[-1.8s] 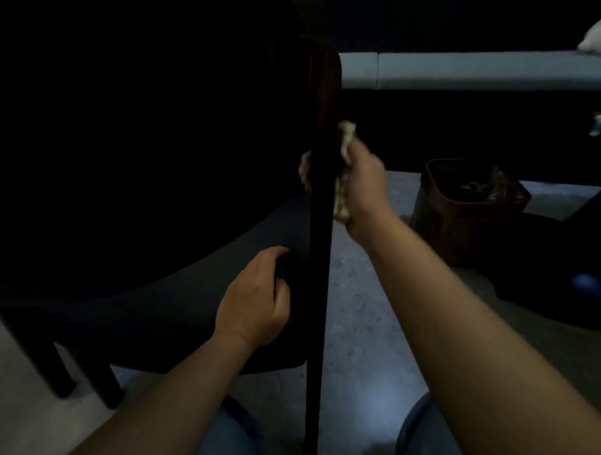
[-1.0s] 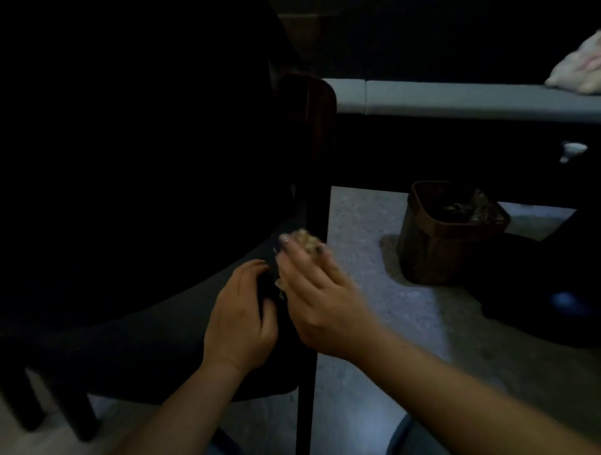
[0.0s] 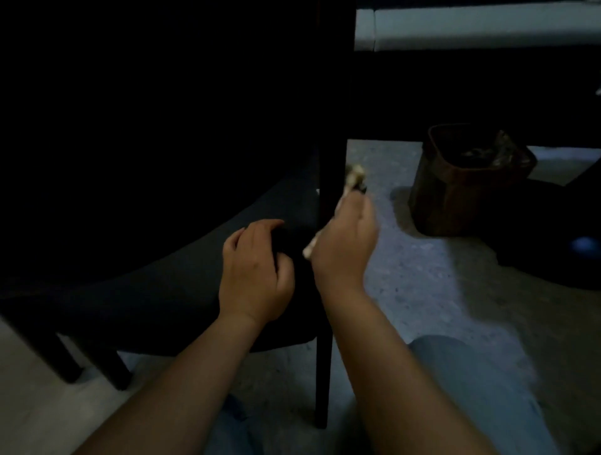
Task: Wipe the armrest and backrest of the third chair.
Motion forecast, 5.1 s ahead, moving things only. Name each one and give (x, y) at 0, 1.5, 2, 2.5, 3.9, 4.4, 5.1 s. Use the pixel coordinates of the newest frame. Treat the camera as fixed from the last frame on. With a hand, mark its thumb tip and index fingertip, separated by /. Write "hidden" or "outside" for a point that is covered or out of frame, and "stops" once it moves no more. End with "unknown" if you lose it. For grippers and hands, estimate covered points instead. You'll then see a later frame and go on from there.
checkered cleaning cloth: (349, 188) (345, 182) outside outside hidden hidden hidden
left hand: (280, 254)/(279, 224) (285, 252)/(283, 227) (271, 222)/(263, 187) (165, 240)/(162, 172) outside outside unknown
right hand: (354, 192)/(334, 198) (355, 181)/(327, 190) outside outside unknown

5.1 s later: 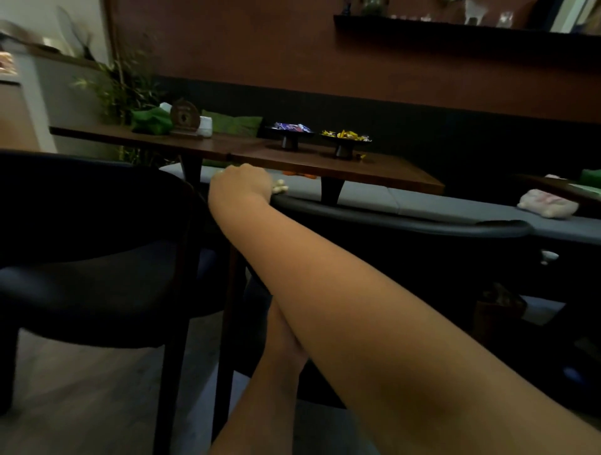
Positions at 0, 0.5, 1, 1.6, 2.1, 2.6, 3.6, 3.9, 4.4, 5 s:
checkered cleaning cloth: (362, 210) (323, 195) (453, 112) (476, 204) (569, 225) (524, 227) (531, 242) (509, 272) (502, 284) (525, 227)

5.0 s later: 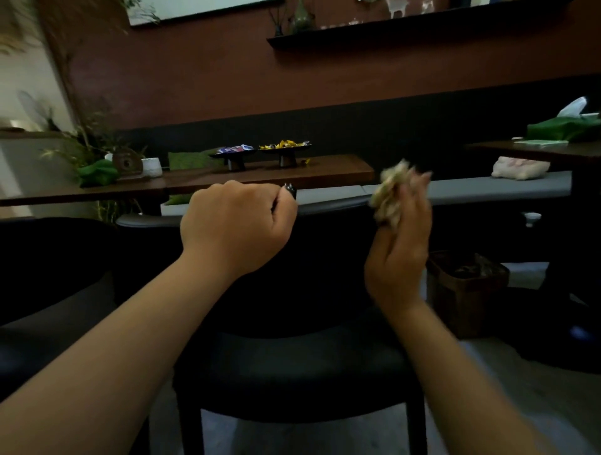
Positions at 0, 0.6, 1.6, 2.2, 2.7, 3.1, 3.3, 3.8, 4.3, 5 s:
checkered cleaning cloth: (390, 193) (333, 210) (290, 305) (265, 282) (212, 220) (203, 225) (188, 239) (146, 229) (149, 239) (192, 288)
left hand: (280, 182)/(264, 223) (222, 195)/(232, 189) (158, 231)/(160, 211) (156, 233)/(160, 212) (135, 229)/(146, 204) (162, 288)/(186, 292) (171, 306)/(209, 305) (170, 300)/(201, 284) (166, 308)/(202, 285) (169, 310)/(195, 291)
right hand: (386, 216)/(399, 184) (321, 238)/(310, 208) (268, 342)/(254, 330) (226, 315)/(221, 307) (180, 259)/(177, 252) (166, 256)/(163, 245) (149, 270)/(144, 252) (132, 252)/(137, 233) (134, 270)/(138, 247) (175, 331)/(177, 315)

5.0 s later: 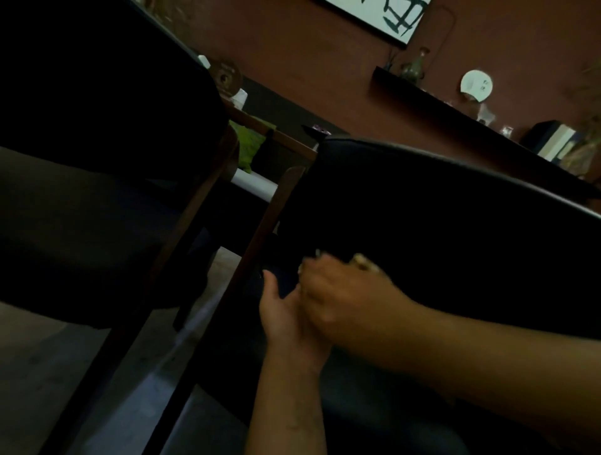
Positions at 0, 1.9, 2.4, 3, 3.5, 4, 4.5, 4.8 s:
checkered cleaning cloth: (357, 265) (398, 317) (391, 328) (263, 353) (282, 361) (401, 438) outside outside
left hand: (273, 267)/(331, 266) (319, 290)/(363, 298) (306, 292)/(348, 297) (207, 387)/(221, 370) (233, 394)/(252, 383) (325, 415)/(313, 415) (376, 440)/(357, 451) (293, 423)/(306, 417)
right hand: (313, 304)/(304, 284) (358, 348)/(347, 331) (357, 349)/(342, 331) (219, 367)/(215, 339) (245, 383)/(245, 347) outside/(391, 428) outside outside

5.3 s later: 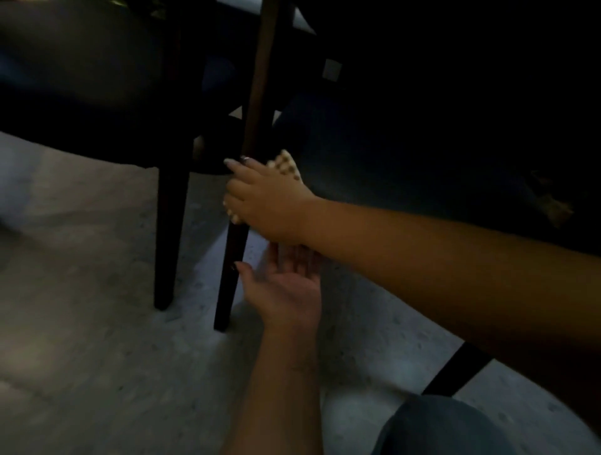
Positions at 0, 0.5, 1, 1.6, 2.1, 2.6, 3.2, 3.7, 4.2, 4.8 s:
checkered cleaning cloth: (277, 171) (279, 179) (309, 195) (346, 206) (507, 260) (548, 317) (522, 305) (492, 294) (408, 261) (315, 220)
left hand: (242, 254)/(283, 233) (234, 265)/(273, 243) (255, 259)/(288, 242) (276, 253)/(307, 238) (338, 227)/(342, 228) (336, 229)/(342, 229) (336, 228)/(341, 230) (343, 231)/(347, 233) (309, 232)/(329, 233) (250, 247)/(277, 241)
right hand: (239, 202)/(222, 187) (259, 228)/(252, 220) (283, 245)/(272, 240) (314, 251)/(292, 243) (516, 280)/(530, 253) (536, 328)/(558, 311) (525, 314)/(543, 303) (478, 308)/(499, 300) (389, 283)/(408, 273) (309, 248)/(311, 236)

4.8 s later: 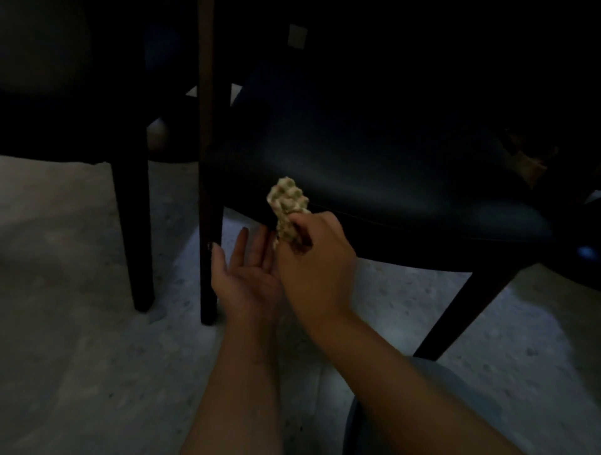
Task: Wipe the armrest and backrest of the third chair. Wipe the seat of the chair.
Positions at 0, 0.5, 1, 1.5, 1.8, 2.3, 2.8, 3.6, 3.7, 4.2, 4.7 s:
checkered cleaning cloth: (287, 205) (201, 149) (295, 172) (380, 206) (459, 220) outside hidden outside outside outside outside
left hand: (224, 240)/(253, 229) (224, 239)/(254, 224) (280, 214)/(290, 208) (344, 214)/(329, 216) (368, 205)/(341, 222) (419, 184)/(400, 173) unknown
right hand: (285, 235)/(285, 222) (199, 154)/(200, 136) (306, 174)/(308, 173) (389, 229)/(384, 208) (458, 239)/(456, 220) outside unknown

